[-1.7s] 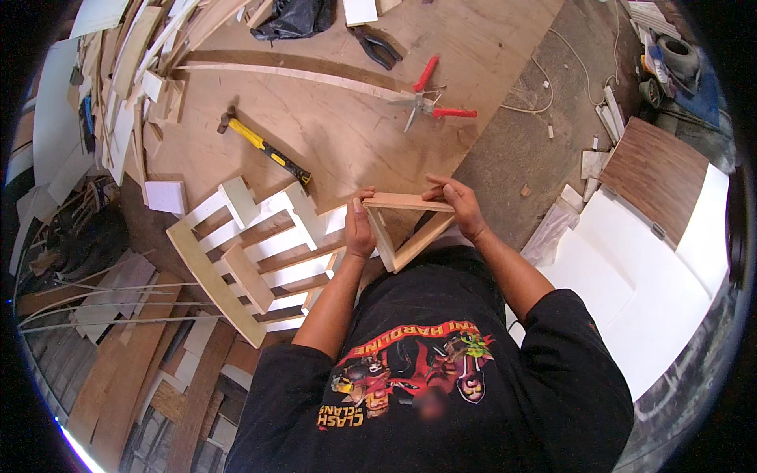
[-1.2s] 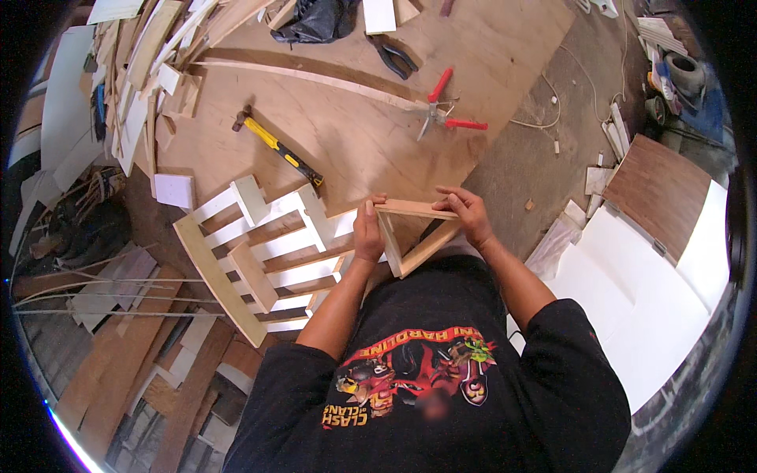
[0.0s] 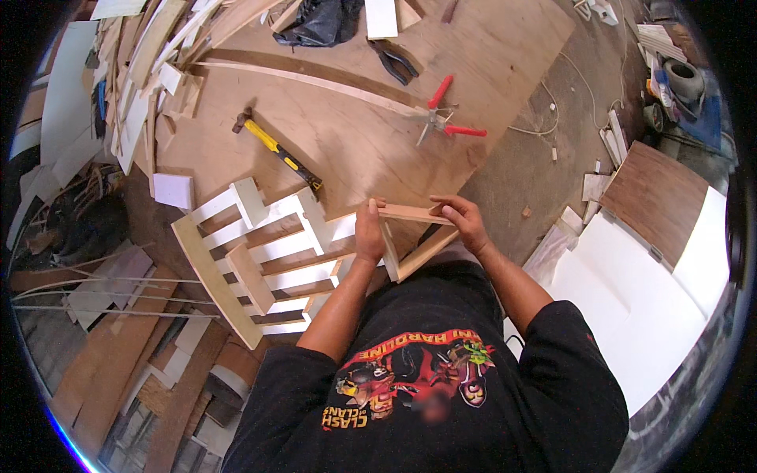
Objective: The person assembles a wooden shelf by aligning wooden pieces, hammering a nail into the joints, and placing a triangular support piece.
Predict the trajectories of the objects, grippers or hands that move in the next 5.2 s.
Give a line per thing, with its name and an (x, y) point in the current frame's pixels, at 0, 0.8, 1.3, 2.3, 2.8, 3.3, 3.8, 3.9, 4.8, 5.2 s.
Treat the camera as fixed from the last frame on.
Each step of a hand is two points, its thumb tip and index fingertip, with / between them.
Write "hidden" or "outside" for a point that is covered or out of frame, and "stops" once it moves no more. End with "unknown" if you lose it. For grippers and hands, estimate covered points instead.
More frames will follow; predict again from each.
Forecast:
right hand: (443, 207)/(433, 199) (475, 177)/(459, 152) (479, 170)/(461, 150) (427, 217)/(422, 201) (435, 211)/(437, 188) (389, 212)/(385, 203) (393, 218)/(384, 210) (394, 221)/(382, 213) (327, 52)/(320, 41) (340, 60)/(341, 57)

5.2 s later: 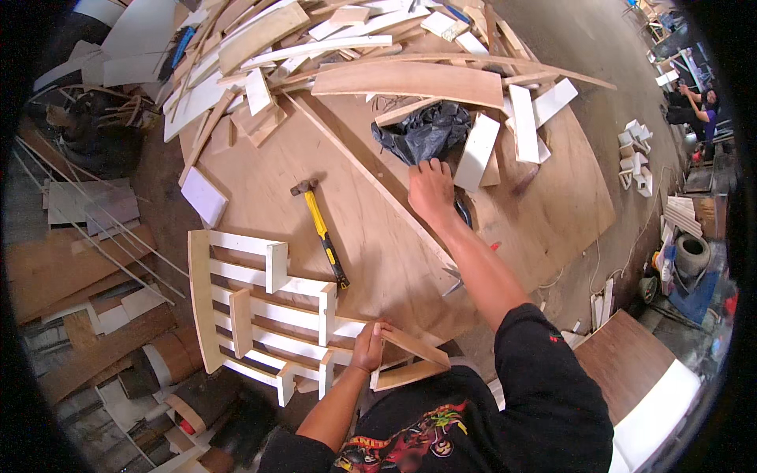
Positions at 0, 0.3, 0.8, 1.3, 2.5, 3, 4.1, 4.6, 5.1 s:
small metal nail: hidden hidden hidden hidden (289, 146) (370, 226) (390, 313) (389, 320) (388, 319)
right hand: (415, 180)/(416, 177) (390, 248)/(391, 243) (409, 232)/(410, 216) (370, 110)/(357, 70) (288, 173)/(288, 169) (365, 233)/(370, 232) (394, 314)/(400, 314) (392, 321)/(401, 320) (393, 321)/(398, 318)

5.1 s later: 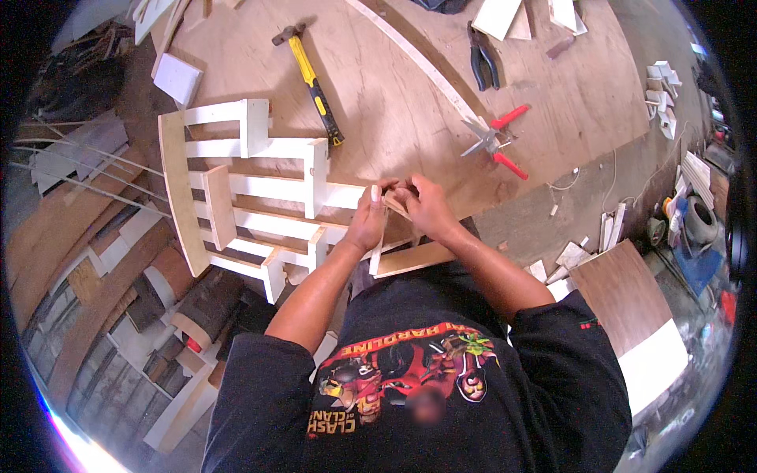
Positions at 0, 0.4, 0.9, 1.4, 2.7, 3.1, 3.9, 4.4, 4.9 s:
right hand: (399, 191)/(404, 189) (397, 190)/(405, 189) (396, 192)/(403, 191) (390, 192)/(389, 192) (390, 195)/(394, 195) (389, 197)/(392, 195) (390, 197)/(392, 195) (390, 198)/(388, 192) (332, 120)/(352, 105)

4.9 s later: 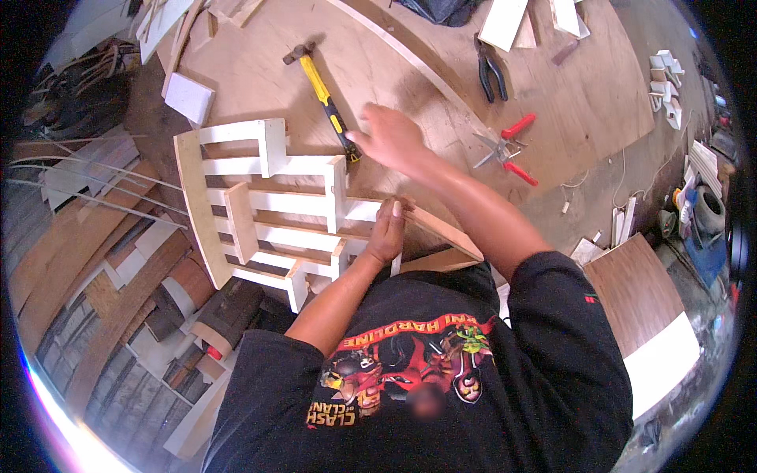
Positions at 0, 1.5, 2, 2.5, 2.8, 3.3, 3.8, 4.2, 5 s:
hammer with yellow and black handle: (323, 96) (476, 215) (471, 224) (469, 224) (475, 219) (468, 232) (468, 234) (471, 234) (460, 238)
right hand: (350, 136)/(369, 120) (476, 233)/(477, 213) (475, 235)/(468, 205) (472, 237)/(465, 205) (476, 234)/(473, 200) (470, 245)/(469, 212) stops

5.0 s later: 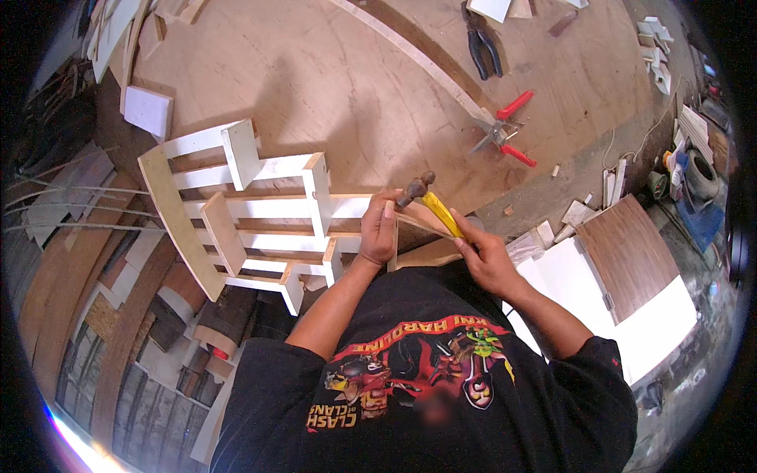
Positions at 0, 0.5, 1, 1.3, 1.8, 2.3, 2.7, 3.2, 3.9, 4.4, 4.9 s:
hammer with yellow and black handle: (457, 231) (463, 228) (458, 231) (458, 233) (476, 214) (460, 229) (458, 231) (473, 216) (456, 232) (468, 218) (462, 239)
left hand: (389, 205)/(401, 198) (379, 207)/(394, 204) (381, 208)/(394, 204) (381, 210)/(388, 200) stops
right hand: (464, 237)/(461, 204) (465, 238)/(461, 208) (462, 238)/(456, 210) (459, 241)/(454, 212) (470, 228)/(469, 196) (461, 234)/(457, 208) (458, 237)/(454, 207) (467, 227)/(464, 202) (459, 240)/(451, 211) (465, 227)/(463, 203) (463, 246)/(453, 231)

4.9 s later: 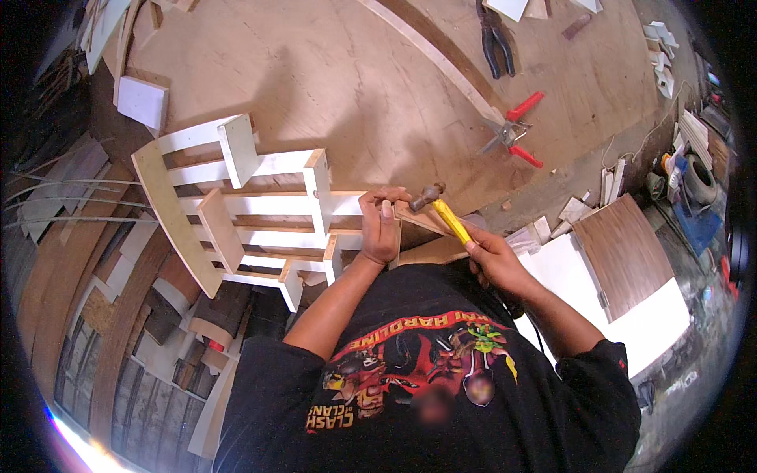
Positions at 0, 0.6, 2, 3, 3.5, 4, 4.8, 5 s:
hammer with yellow and black handle: (466, 239) (465, 244) (466, 232) (461, 235) (467, 227) (468, 219) (461, 227) (461, 226)
right hand: (467, 246)/(457, 230) (464, 254)/(457, 238) (466, 243)/(464, 215) (463, 242)/(459, 209) (466, 234)/(465, 201) (465, 237)/(458, 202) stops

